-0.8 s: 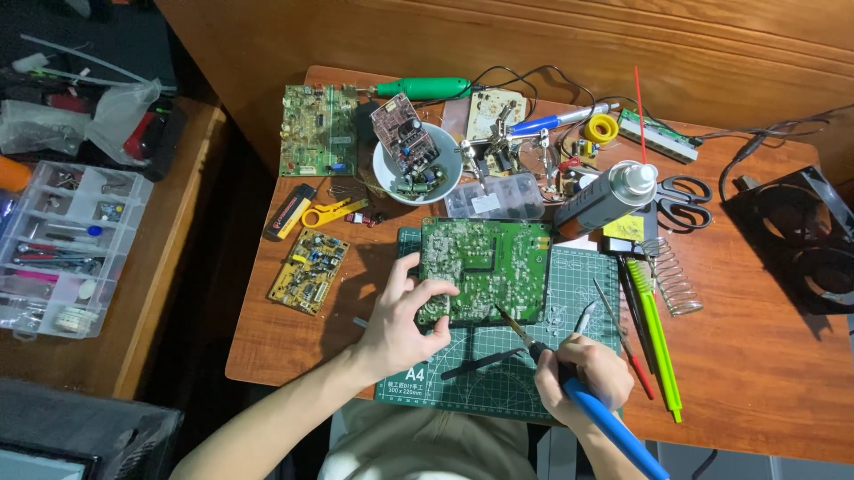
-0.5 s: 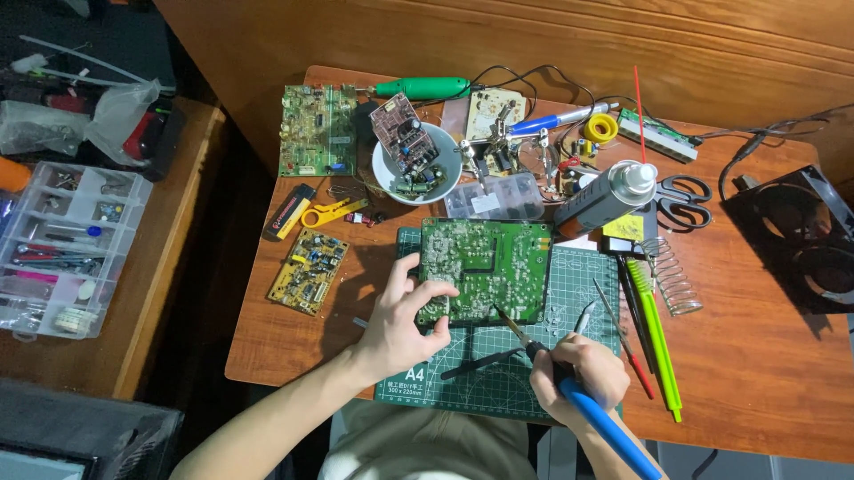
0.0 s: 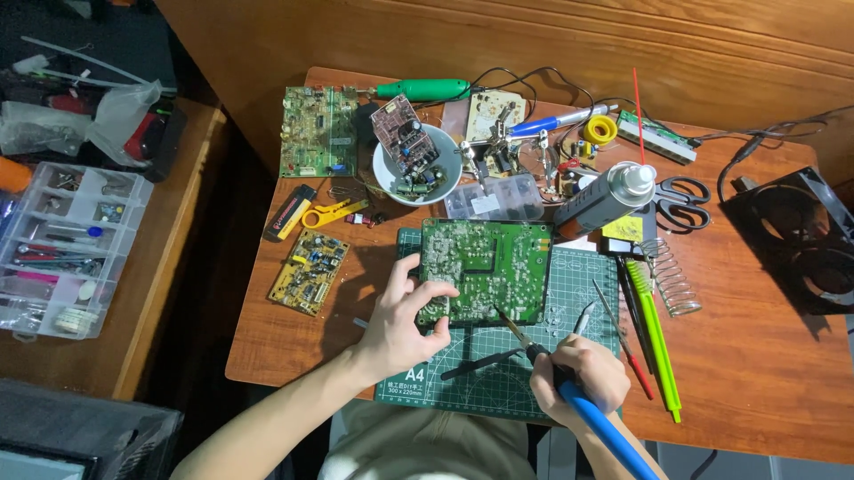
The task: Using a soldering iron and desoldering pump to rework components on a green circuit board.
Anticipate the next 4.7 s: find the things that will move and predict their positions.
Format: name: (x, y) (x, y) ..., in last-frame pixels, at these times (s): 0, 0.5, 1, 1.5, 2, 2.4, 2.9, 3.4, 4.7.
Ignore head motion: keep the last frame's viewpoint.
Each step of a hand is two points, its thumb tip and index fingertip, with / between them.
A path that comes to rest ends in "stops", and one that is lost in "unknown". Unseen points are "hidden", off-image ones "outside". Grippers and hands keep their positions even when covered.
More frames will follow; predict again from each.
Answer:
right hand: (542, 352)/(547, 366) (541, 350)/(551, 369) (542, 352)/(551, 367) (553, 348)/(562, 357) (552, 343)/(562, 358) (552, 342)/(563, 358) (553, 343)/(563, 363) (546, 344)/(555, 374) (540, 351)/(549, 371)

